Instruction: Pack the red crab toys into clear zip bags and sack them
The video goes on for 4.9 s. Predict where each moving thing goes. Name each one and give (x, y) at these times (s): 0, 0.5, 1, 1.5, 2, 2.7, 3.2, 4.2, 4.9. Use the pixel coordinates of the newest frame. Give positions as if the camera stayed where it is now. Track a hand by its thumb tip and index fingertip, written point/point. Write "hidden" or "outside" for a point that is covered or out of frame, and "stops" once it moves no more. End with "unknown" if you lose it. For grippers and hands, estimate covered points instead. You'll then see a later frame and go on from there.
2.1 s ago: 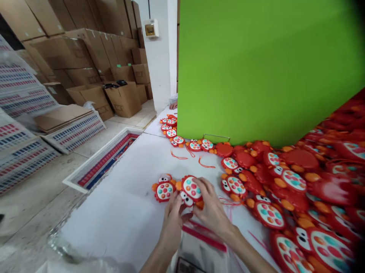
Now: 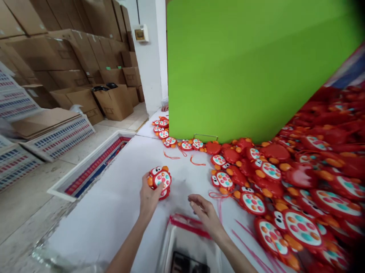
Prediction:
red crab toy: (161, 180) (162, 168) stops
red crab toy: (197, 144) (197, 144) (194, 151) (186, 212) (175, 213) (209, 216) (213, 214) (223, 266) (199, 250)
clear zip bag: (191, 246) (191, 246) (191, 246) (191, 246) (191, 246) (191, 246) (191, 246) (191, 246) outside
left hand: (161, 182)/(151, 172) (154, 175)/(149, 170) (165, 195)/(166, 191) (180, 218)/(181, 206) (172, 209)/(168, 204) (194, 261)/(198, 248) (194, 254)/(197, 249) (190, 259)/(197, 246) (196, 271)/outside
right hand: (191, 201)/(187, 198) (196, 152)/(199, 144) (194, 153)/(193, 146) (185, 219)/(183, 206) (212, 212)/(210, 199) (213, 221)/(216, 223) (217, 222)/(217, 205) (228, 267)/(223, 246) (210, 257)/(204, 231)

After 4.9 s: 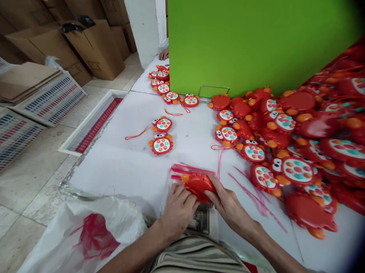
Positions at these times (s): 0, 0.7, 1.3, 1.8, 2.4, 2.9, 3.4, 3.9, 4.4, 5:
red crab toy: (200, 187) (198, 211) (194, 213) (199, 209) (202, 215) (200, 222) (195, 215) (196, 213) (170, 194) hidden
clear zip bag: (195, 211) (195, 209) (193, 211) (200, 208) (207, 219) (203, 223) (198, 212) (198, 211) (167, 192) hidden
left hand: (196, 199)/(196, 200) (186, 183)/(186, 187) (186, 188)/(195, 190) (185, 186)/(188, 191) (189, 195)/(192, 198) (189, 195)/(194, 199) (180, 189)/(182, 192) (176, 192)/(176, 194) (150, 181)/(145, 183) (166, 182)/(172, 178)
right hand: (209, 190)/(205, 174) (200, 200)/(196, 196) (190, 186)/(185, 188) (278, 206)/(277, 208) (227, 203)/(224, 194) (208, 212)/(203, 216) (219, 198)/(216, 190) (213, 193)/(211, 196) (211, 173)/(205, 173) (161, 152)/(151, 140)

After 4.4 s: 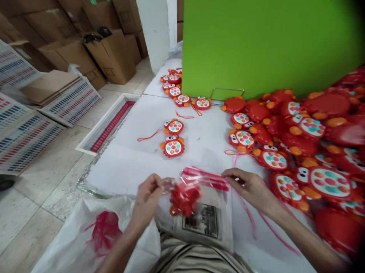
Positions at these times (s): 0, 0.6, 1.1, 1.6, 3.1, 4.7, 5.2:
red crab toy: (173, 148) (170, 146) (188, 126) (222, 167) (210, 193) (202, 211) (207, 228)
clear zip bag: (204, 216) (204, 216) (204, 216) (204, 216) (206, 217) (201, 212) (209, 230)
left hand: (164, 184)/(159, 185) (179, 186)/(185, 182) unknown
right hand: (227, 180)/(220, 179) (173, 155)/(163, 142) (185, 125)/(183, 121) (225, 163)/(222, 159) (223, 199)/(218, 178) (199, 196)/(190, 193) (198, 192)/(193, 193)

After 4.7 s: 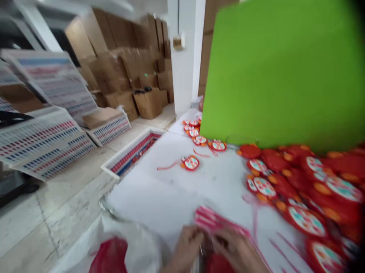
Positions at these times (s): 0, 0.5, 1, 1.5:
red crab toy: (217, 262) outside outside outside
clear zip bag: (216, 256) outside (225, 270) (224, 268)
left hand: (203, 229)/(207, 230) (209, 238)/(218, 244) (205, 231)/(207, 241) (207, 235)/(207, 237)
right hand: (213, 238)/(204, 233) (213, 234)/(207, 235) (318, 262)/(318, 265) outside

